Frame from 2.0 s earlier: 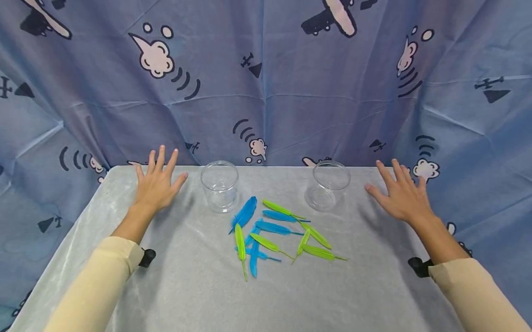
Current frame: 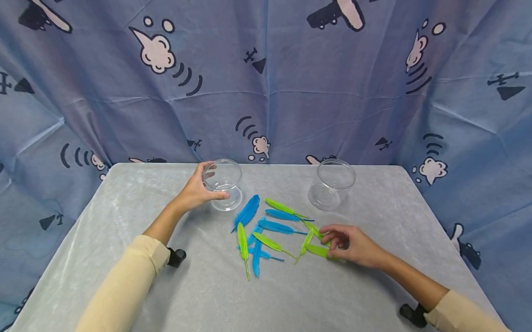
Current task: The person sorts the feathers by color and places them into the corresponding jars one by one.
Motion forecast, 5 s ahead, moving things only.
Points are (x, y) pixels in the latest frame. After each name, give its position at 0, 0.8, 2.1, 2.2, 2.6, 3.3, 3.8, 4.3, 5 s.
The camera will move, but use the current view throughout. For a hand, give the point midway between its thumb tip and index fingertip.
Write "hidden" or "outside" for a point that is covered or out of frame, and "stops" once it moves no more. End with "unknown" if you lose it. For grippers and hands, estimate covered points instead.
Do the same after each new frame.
green feather: (322, 252) (322, 253) (313, 226) (310, 222) (298, 208) (278, 193) (264, 173) (247, 158) (231, 157)
right hand: (330, 243) (329, 249) (320, 226) (317, 220) (306, 206) (286, 190) (274, 172) (258, 156) (242, 155)

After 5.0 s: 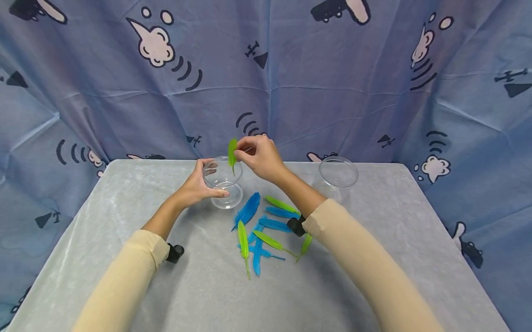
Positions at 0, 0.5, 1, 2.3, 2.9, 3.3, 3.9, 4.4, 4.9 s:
green feather: (232, 154) (228, 169) (219, 191) stops
green feather: (324, 235) (324, 235) (324, 235) (324, 235) (327, 237) (327, 236) (323, 226) (310, 213) (294, 196)
right hand: (243, 153) (237, 166) (241, 168) (314, 218) (316, 221) (316, 222) (317, 210) (309, 195) (297, 179)

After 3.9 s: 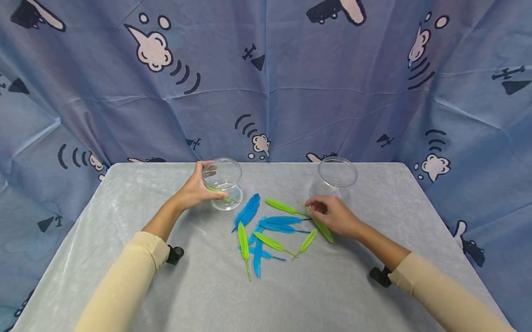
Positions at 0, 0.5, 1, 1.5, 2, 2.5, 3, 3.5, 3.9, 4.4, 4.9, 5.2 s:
green feather: (321, 226) (308, 213) (292, 197) (277, 182) (258, 169) (241, 156) (233, 154) (232, 168) (220, 188) stops
right hand: (316, 210) (308, 195) (295, 180) (280, 167) (263, 154) (247, 143) (242, 141) (239, 158) (240, 163) (265, 177) (299, 204) (314, 217)

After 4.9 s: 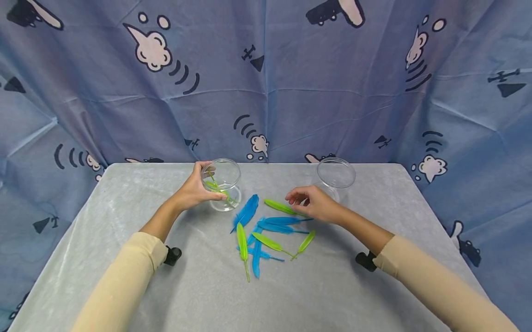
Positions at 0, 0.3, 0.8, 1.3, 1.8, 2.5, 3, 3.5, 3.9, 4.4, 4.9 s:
green feather: (304, 243) (304, 243) (304, 243) (306, 242) (305, 244) (305, 240) (296, 219) (286, 199) (274, 186) (263, 174) (253, 159)
right hand: (298, 205) (313, 217) (319, 229) (317, 231) (317, 230) (318, 225) (313, 209) (302, 192) (294, 177) (284, 166) (274, 150)

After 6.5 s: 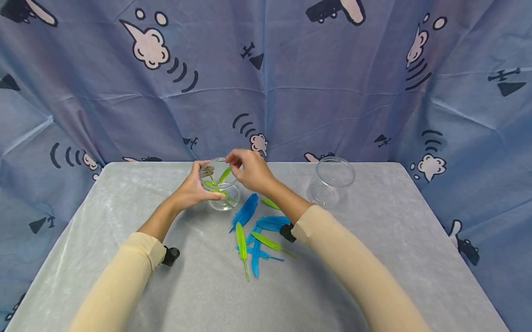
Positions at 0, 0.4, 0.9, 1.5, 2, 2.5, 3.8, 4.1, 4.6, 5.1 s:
green feather: (224, 176) (221, 181) (231, 196) stops
green feather: (272, 203) (272, 203) (272, 203) (272, 203) (272, 203) (272, 203) (282, 204) (278, 200) (270, 185) (261, 165)
right hand: (238, 165) (231, 170) (253, 168) (292, 192) (300, 204) (300, 209) (299, 208) (295, 204) (289, 190) (278, 175)

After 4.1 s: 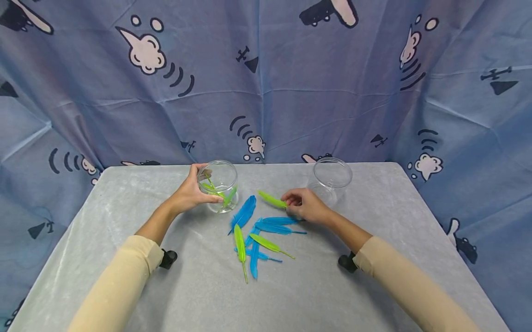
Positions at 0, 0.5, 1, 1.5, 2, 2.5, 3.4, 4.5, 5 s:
green feather: (274, 201) (266, 187) (257, 167) (239, 150) (228, 143) (229, 155) (216, 189) stops
right hand: (293, 205) (286, 191) (275, 176) (255, 164) (237, 162) (234, 168) (244, 171) (278, 223) (282, 240)

